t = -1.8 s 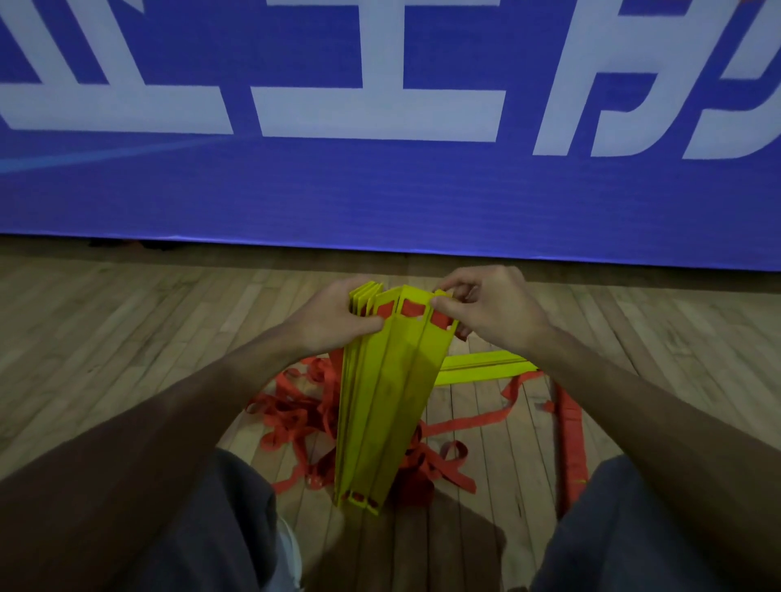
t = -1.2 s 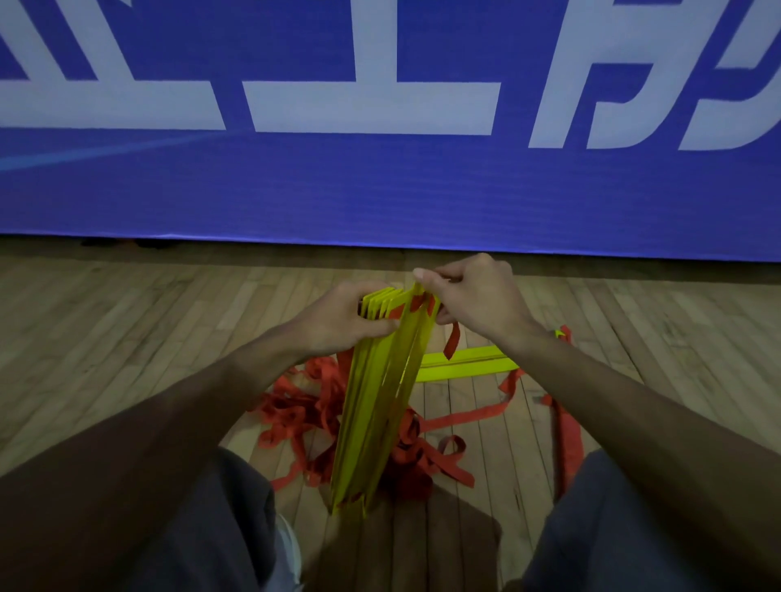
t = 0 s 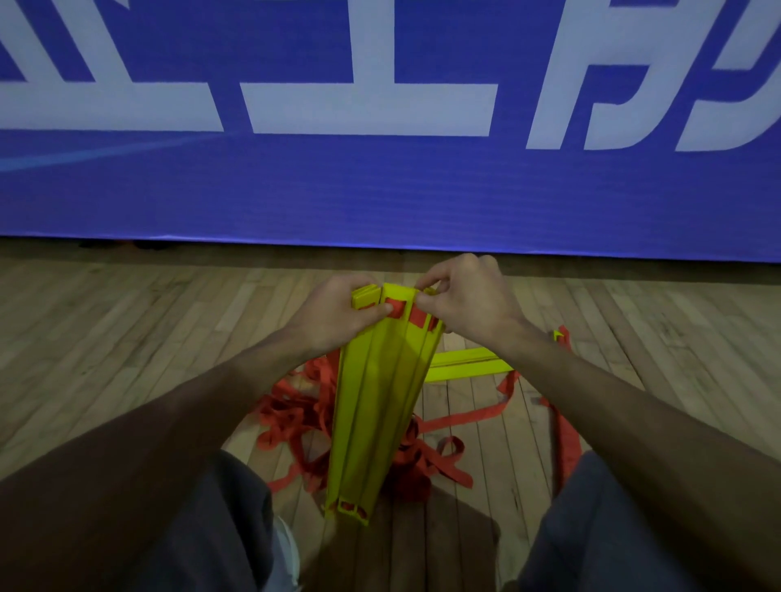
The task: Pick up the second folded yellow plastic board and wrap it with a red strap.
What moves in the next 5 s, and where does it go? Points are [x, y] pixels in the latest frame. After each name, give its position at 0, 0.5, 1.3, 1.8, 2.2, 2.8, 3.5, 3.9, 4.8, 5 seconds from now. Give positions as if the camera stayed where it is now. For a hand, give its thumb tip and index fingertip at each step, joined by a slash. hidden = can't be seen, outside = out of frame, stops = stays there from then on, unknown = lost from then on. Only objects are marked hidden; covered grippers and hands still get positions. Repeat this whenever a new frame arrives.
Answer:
folded yellow plastic slat bundle: [377, 393] [385, 403] [368, 396] [383, 401] [392, 403] [403, 382] [426, 361] [416, 334] [369, 311] [373, 309]
left hand: [394, 306]/[384, 309] [428, 341]/[428, 314] [403, 316]/[378, 307] [410, 324]/[423, 301] [404, 314]/[402, 303] [387, 316]/[400, 306] [466, 324]/[465, 284] [444, 278]/[444, 266] [372, 217]/[365, 219] [374, 208]/[367, 213]
right hand: [415, 292]/[414, 286] [419, 277]/[423, 290] [403, 300]/[407, 295] [429, 273]/[434, 300] [411, 288]/[415, 295] [415, 306]/[404, 276] [461, 235]/[444, 215] [459, 213]/[460, 229] [368, 341]/[376, 307] [354, 346]/[377, 324]

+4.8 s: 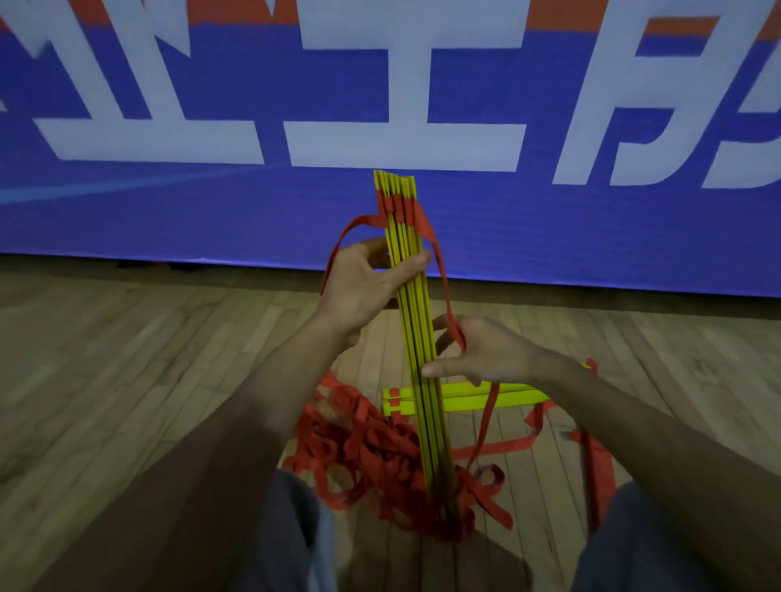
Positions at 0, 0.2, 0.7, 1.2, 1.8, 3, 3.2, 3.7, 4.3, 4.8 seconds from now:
folded yellow plastic slat bundle: [419, 342] [423, 341] [513, 257] [533, 224] [348, 207] [309, 203] [299, 202] [294, 208] [363, 266] [373, 286]
long red strap: [381, 452] [390, 452] [459, 450] [524, 456] [431, 441] [421, 456] [425, 459] [431, 461] [445, 452] [451, 451]
left hand: [426, 254]/[419, 256] [428, 245]/[421, 250] [491, 339]/[479, 332] [493, 354]/[497, 336] [401, 250]/[394, 259] [376, 252]/[354, 257] [374, 246]/[348, 253] [366, 255]/[348, 258] [384, 265]/[380, 272] [365, 266]/[367, 270]
right hand: [416, 371]/[421, 337] [403, 376]/[422, 354] [477, 266]/[498, 284] [499, 230]/[507, 241] [446, 341]/[454, 338] [441, 380]/[437, 356] [453, 353]/[451, 352] [463, 344]/[463, 337] [484, 349]/[495, 361] [483, 291]/[458, 291]

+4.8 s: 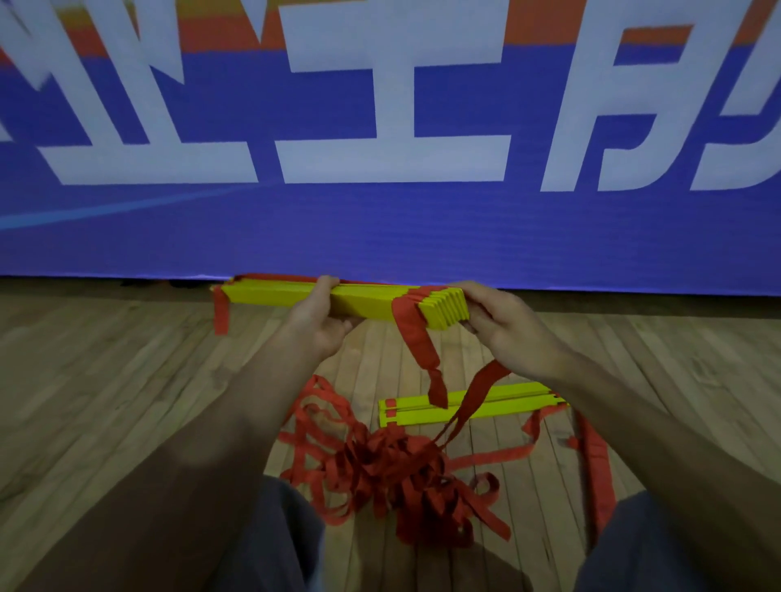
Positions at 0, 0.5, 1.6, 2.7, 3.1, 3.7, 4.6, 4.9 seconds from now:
folded yellow plastic slat bundle: [354, 300] [392, 288] [445, 316] [400, 356] [418, 339] [477, 374] [424, 359] [459, 361]
long red strap: [403, 464] [406, 458] [422, 452] [429, 451] [426, 457] [410, 456] [436, 458] [443, 463]
left hand: [347, 280]/[350, 284] [373, 299]/[383, 308] [418, 312]/[428, 342] [439, 312]/[429, 303] [443, 347]/[411, 315] [476, 344]/[470, 310] [443, 346]/[443, 345] [472, 354]/[467, 346]
right hand: [458, 303]/[434, 304] [410, 296]/[431, 293] [492, 241]/[508, 265] [525, 223]/[456, 267] [439, 275]/[451, 314] [495, 247]/[515, 291] [471, 272]/[475, 290] [490, 245]/[510, 289]

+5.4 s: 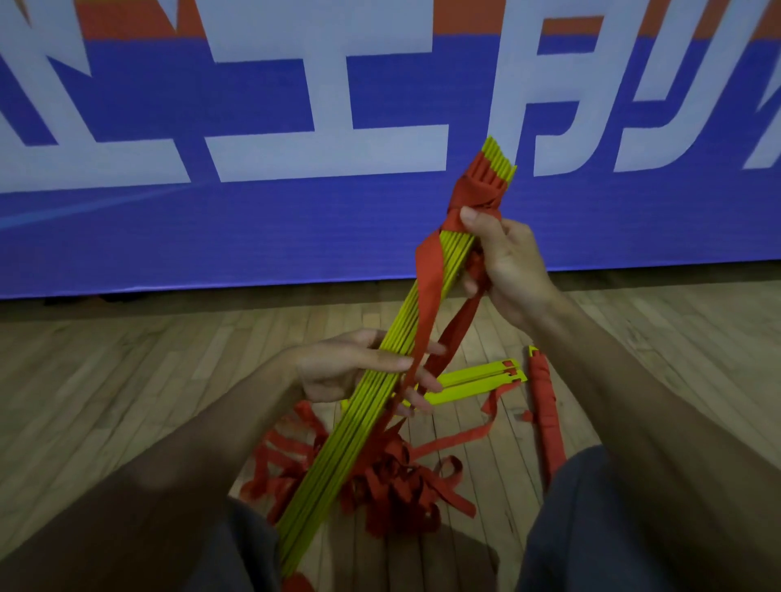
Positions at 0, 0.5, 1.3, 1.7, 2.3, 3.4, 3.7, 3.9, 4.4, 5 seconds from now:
folded yellow plastic slat bundle: [398, 345] [371, 336] [401, 349] [410, 360] [448, 354] [381, 316] [379, 339] [388, 344] [433, 348] [410, 361]
long red strap: [393, 452] [388, 450] [389, 458] [392, 453] [375, 461] [387, 451] [385, 448] [386, 446] [384, 460] [401, 456]
left hand: [422, 369]/[444, 354] [392, 344]/[395, 333] [411, 355]/[388, 339] [409, 333]/[407, 310] [441, 353]/[447, 355] [404, 331]/[380, 301] [400, 360]/[386, 322] [395, 329]/[401, 328] [431, 340]/[461, 335] [425, 341]/[423, 337]
right hand: [454, 209]/[453, 245] [454, 230]/[440, 276] [427, 254]/[434, 283] [455, 213]/[449, 260] [477, 193]/[436, 220] [420, 240]/[426, 269] [408, 256]/[420, 270] [420, 244]/[428, 261] [458, 210]/[453, 237] [440, 246]/[439, 286]

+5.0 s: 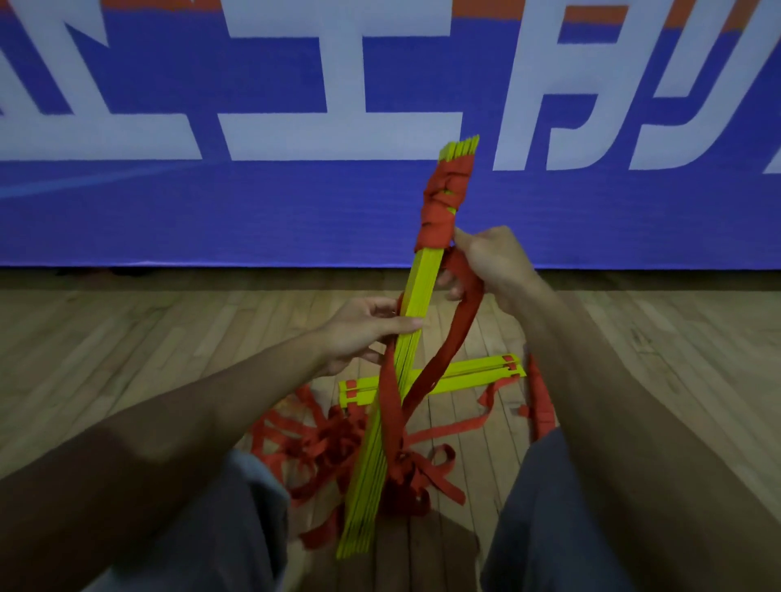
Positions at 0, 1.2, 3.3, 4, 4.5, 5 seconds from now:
folded yellow plastic slat bundle: [408, 342] [437, 342] [399, 320] [395, 341] [406, 358] [398, 345]
long red strap: [393, 433] [375, 433] [390, 434] [394, 441] stops
left hand: [423, 322]/[422, 319] [434, 297]/[457, 301] [387, 310]/[400, 330] [408, 342]/[403, 340] [398, 299]/[416, 337] [396, 311]/[409, 334]
right hand: [444, 229]/[441, 269] [464, 210]/[468, 232] [468, 220]/[472, 251] [453, 269]/[440, 304] [461, 248]/[465, 264] [468, 228]/[447, 250]

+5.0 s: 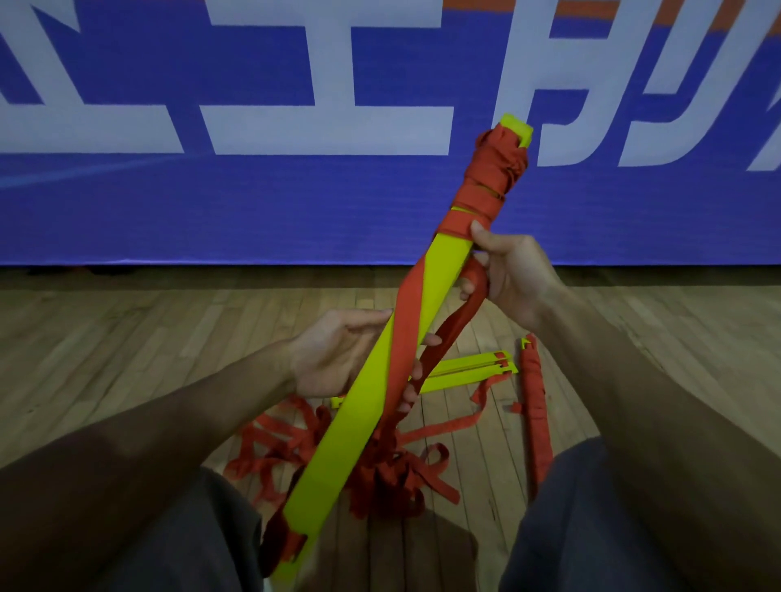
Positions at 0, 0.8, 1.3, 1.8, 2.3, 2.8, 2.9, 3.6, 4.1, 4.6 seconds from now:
folded yellow plastic slat bundle: [393, 348] [382, 345] [399, 329] [405, 327] [405, 324] [387, 330] [385, 331] [405, 348] [399, 317] [405, 306]
left hand: [390, 312]/[404, 336] [391, 327]/[387, 339] [409, 344]/[396, 333] [389, 307]/[404, 332] [408, 334]/[414, 346] [406, 328]/[395, 324] [406, 324]/[396, 318] [390, 284]/[410, 302] [403, 318]/[422, 340] [407, 342]/[401, 328]
right hand: [464, 226]/[442, 249] [459, 249]/[453, 296] [427, 255]/[434, 282] [458, 219]/[454, 238] [458, 223]/[448, 257] [449, 240]/[426, 276] [447, 231]/[427, 278] [448, 240]/[452, 262] [447, 224]/[438, 244] [429, 241]/[433, 287]

